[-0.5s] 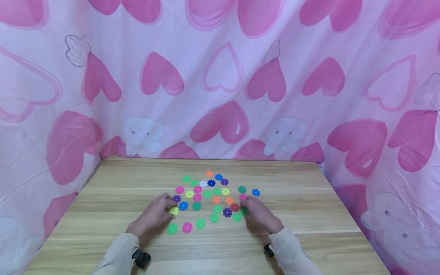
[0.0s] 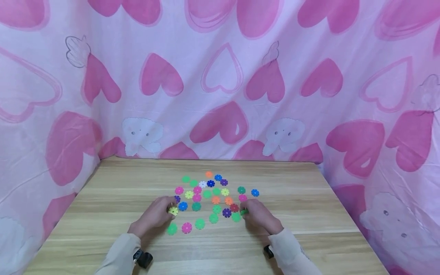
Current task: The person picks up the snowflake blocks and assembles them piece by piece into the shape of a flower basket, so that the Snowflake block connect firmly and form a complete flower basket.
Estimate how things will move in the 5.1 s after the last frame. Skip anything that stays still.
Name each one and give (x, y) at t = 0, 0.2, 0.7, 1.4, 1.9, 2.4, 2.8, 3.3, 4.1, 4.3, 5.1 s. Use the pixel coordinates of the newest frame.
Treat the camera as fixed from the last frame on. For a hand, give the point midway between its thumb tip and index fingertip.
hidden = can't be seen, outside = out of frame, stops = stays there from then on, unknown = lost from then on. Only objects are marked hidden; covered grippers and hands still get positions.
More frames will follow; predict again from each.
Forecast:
yellow snowflake block: (173, 210) (174, 208) (186, 198) (201, 198) (202, 197) (203, 198) (205, 199) (201, 200) (197, 195) (198, 195) (203, 194)
light green snowflake block: (243, 212) (242, 211) (229, 202) (209, 198) (210, 198) (210, 200) (211, 201) (208, 199) (204, 191) (204, 191) hidden
light green snowflake block: (214, 218) (214, 218) (214, 218) (214, 218) (214, 218) (214, 218) (214, 218) (214, 218) (213, 219) (212, 216) (212, 192)
left hand: (175, 215) (176, 212) (187, 200) (202, 199) (202, 197) (204, 199) (206, 201) (201, 199) (196, 194) (196, 194) (202, 194)
right hand: (243, 218) (241, 218) (227, 206) (210, 201) (208, 207) (208, 210) (209, 212) (213, 209) (210, 224) (210, 220) (212, 200)

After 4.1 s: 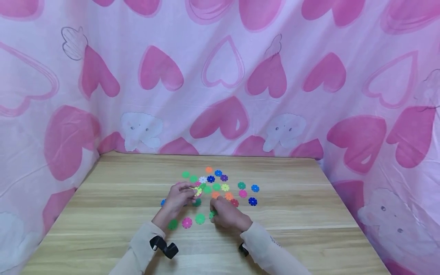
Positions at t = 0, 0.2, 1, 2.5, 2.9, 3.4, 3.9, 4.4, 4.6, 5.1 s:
light green snowflake block: (213, 215) (212, 211) (213, 188) (211, 189) (210, 190) (212, 191) (209, 188) hidden hidden hidden
left hand: (197, 190) (197, 190) (202, 190) (206, 192) (206, 195) (206, 196) (204, 194) stops
right hand: (211, 219) (210, 215) (213, 196) (212, 200) (212, 200) (216, 198) (218, 193) (233, 214) (232, 214) (230, 210)

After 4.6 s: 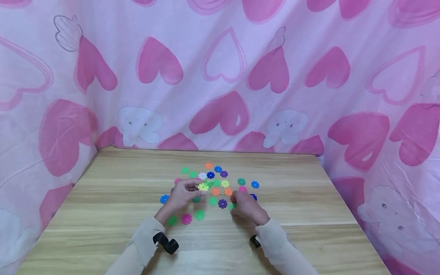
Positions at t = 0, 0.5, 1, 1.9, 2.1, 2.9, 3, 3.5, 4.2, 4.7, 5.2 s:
light green snowflake block: (232, 207) (231, 206) (215, 185) (213, 187) (213, 185) (213, 188) (213, 188) (213, 188) hidden hidden hidden
light green snowflake block: (213, 201) (213, 201) (213, 201) (213, 201) (213, 201) (213, 201) (213, 201) (213, 201) (212, 198) (210, 186) (210, 184)
left hand: (205, 189) (206, 189) (209, 190) (208, 190) (207, 187) (209, 190) (209, 189) (210, 189) (204, 182) stops
right hand: (233, 211) (230, 208) (215, 195) (214, 198) (214, 195) (215, 195) (215, 195) (215, 194) (209, 202) (212, 192) (212, 191)

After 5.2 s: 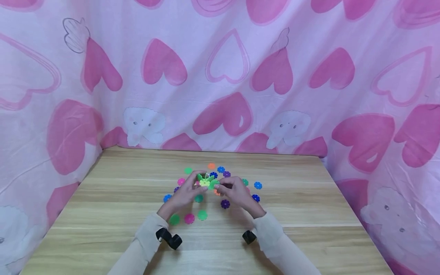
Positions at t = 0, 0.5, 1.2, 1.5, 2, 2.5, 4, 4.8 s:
light green snowflake block: (203, 215) (203, 215) (203, 215) (203, 215) (203, 215) (203, 215) (209, 183) (208, 182)
right hand: (215, 191) (215, 193) (214, 192) (216, 191) (214, 186) (204, 212) (211, 189) (230, 176)

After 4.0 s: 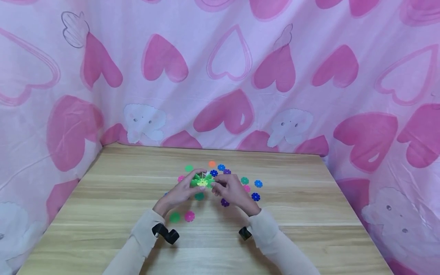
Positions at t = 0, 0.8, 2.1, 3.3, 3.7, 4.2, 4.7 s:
light green snowflake block: (220, 182) (220, 182) (208, 177) (208, 178) (208, 180) (211, 184) hidden
right hand: (211, 187) (231, 175) (213, 176) (209, 189) (210, 191) (216, 186) (212, 176)

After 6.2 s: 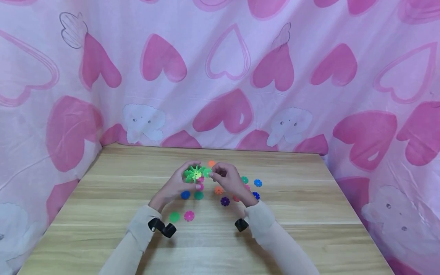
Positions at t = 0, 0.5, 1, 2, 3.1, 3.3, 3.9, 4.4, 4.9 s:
yellow snowflake block: (197, 174) (198, 175) (197, 174) (181, 167) (184, 169) (190, 171) (195, 171) stops
light green snowflake block: (175, 217) (175, 217) (175, 217) (175, 217) (197, 204) (202, 180) (201, 168) stops
left hand: (202, 174) (203, 174) (201, 174) (185, 166) (189, 169) (194, 170) (201, 169) stops
right hand: (210, 175) (207, 181) (205, 182) (175, 219) (197, 203) (202, 180) (204, 170) (204, 172) (202, 178)

